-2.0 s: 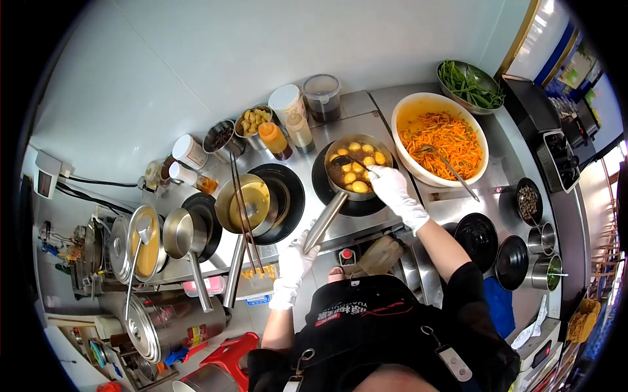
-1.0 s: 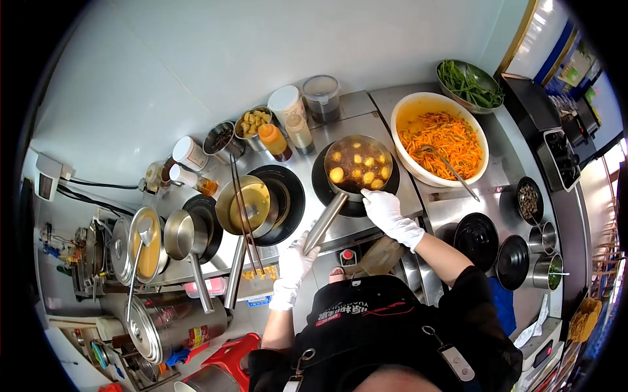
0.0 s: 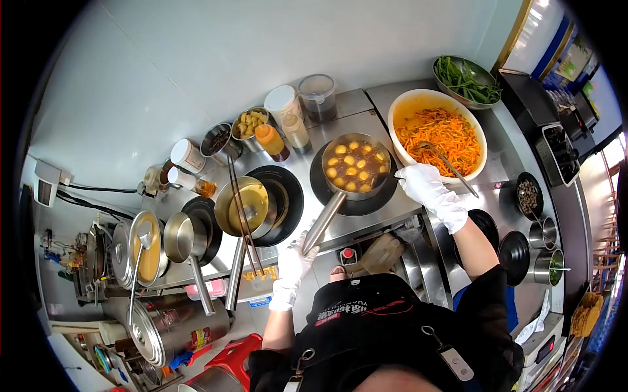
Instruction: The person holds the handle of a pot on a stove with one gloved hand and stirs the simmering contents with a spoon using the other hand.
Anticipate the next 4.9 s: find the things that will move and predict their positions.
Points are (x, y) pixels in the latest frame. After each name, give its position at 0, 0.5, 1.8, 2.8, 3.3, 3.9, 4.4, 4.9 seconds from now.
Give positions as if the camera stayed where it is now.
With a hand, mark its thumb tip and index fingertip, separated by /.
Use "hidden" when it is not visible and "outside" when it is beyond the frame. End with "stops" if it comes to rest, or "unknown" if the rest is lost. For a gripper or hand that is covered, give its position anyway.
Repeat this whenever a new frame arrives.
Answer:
black plastic spoon: (389, 175) (377, 186) (386, 173) (355, 184) (389, 175) (358, 190) (389, 163) (391, 174)
right hand: (402, 180)/(400, 177) (387, 188)/(387, 191) (398, 178)/(396, 174) (363, 187)/(362, 184) (404, 180)/(399, 177) (365, 195)/(363, 190) (401, 173)/(399, 165) (403, 181)/(401, 175)

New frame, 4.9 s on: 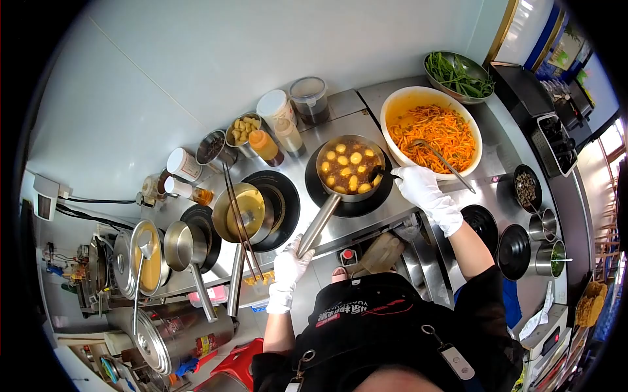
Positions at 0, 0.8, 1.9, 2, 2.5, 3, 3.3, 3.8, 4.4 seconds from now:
black plastic spoon: (385, 173) (386, 177) (341, 172) (345, 169) (386, 179) (370, 188) (348, 191) (352, 158) (386, 163)
right hand: (397, 181)/(395, 174) (398, 181)/(397, 176) (353, 182)/(352, 176) (358, 178)/(357, 171) (397, 183)/(395, 178) (376, 194)/(376, 190) (352, 194)/(352, 187) (363, 171)/(362, 163) (399, 184)/(401, 172)

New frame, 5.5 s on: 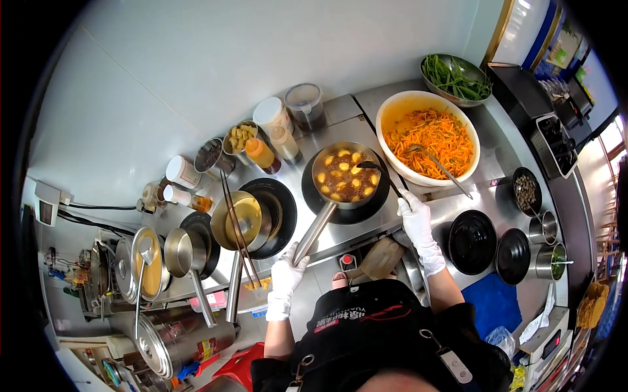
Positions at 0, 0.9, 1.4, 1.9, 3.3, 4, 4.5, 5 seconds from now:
black plastic spoon: (384, 173) (377, 194) (376, 194) (376, 197) (356, 200) (352, 170) (375, 188) (346, 197)
right hand: (400, 201)/(401, 190) (388, 204)/(385, 198) (388, 204)/(385, 199) (390, 204)/(390, 202) (364, 205)/(364, 200) (368, 181)/(365, 174) (387, 191)/(387, 188) (353, 204)/(352, 198)

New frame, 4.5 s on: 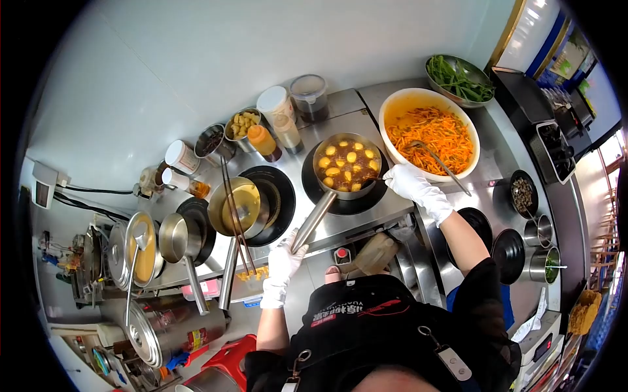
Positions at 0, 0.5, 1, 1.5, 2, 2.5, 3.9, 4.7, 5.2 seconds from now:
black plastic spoon: (376, 179) (346, 187) (349, 160) (380, 174) (369, 184) (342, 185) (362, 186) (374, 164) (375, 171)
right hand: (388, 182)/(387, 180) (353, 194)/(353, 188) (362, 170)/(360, 164) (391, 179)/(387, 175) (376, 188)/(375, 184) (347, 192)/(347, 187) (369, 195)/(370, 189) (387, 181)/(387, 173) (385, 185)/(386, 179)

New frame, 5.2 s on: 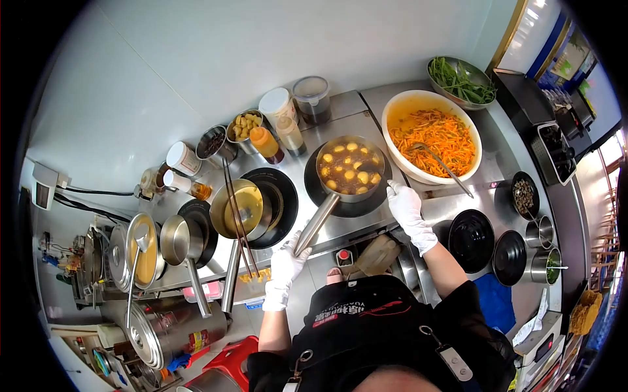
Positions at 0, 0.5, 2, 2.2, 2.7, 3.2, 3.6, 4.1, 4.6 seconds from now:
black plastic spoon: (379, 173) (384, 179) (377, 154) (377, 164) (383, 166) (384, 154) (371, 184) (351, 188) (343, 173)
right hand: (388, 188)/(390, 182) (396, 185)/(395, 181) (394, 167)/(392, 160) (395, 173)/(393, 165) (399, 176)/(397, 168) (403, 169)/(401, 161) (385, 187)/(385, 185) (358, 191)/(359, 191) (349, 182)/(351, 182)

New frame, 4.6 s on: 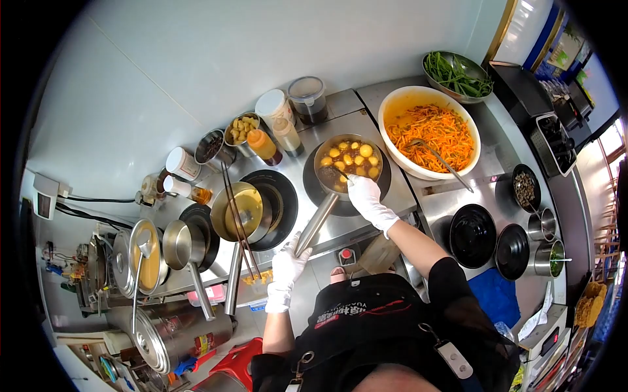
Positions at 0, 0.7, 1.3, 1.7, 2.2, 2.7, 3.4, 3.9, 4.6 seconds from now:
black plastic spoon: (341, 172) (382, 164) (380, 172) (371, 168) (381, 149) (381, 163) (362, 187) (342, 192) (381, 155)
right hand: (348, 181)/(349, 180) (396, 170)/(393, 163) (391, 176)/(389, 172) (385, 168)/(385, 165) (398, 160)/(396, 153) (395, 168)/(393, 163) (369, 188)/(373, 189) (347, 195)/(348, 190) (397, 171)/(395, 163)

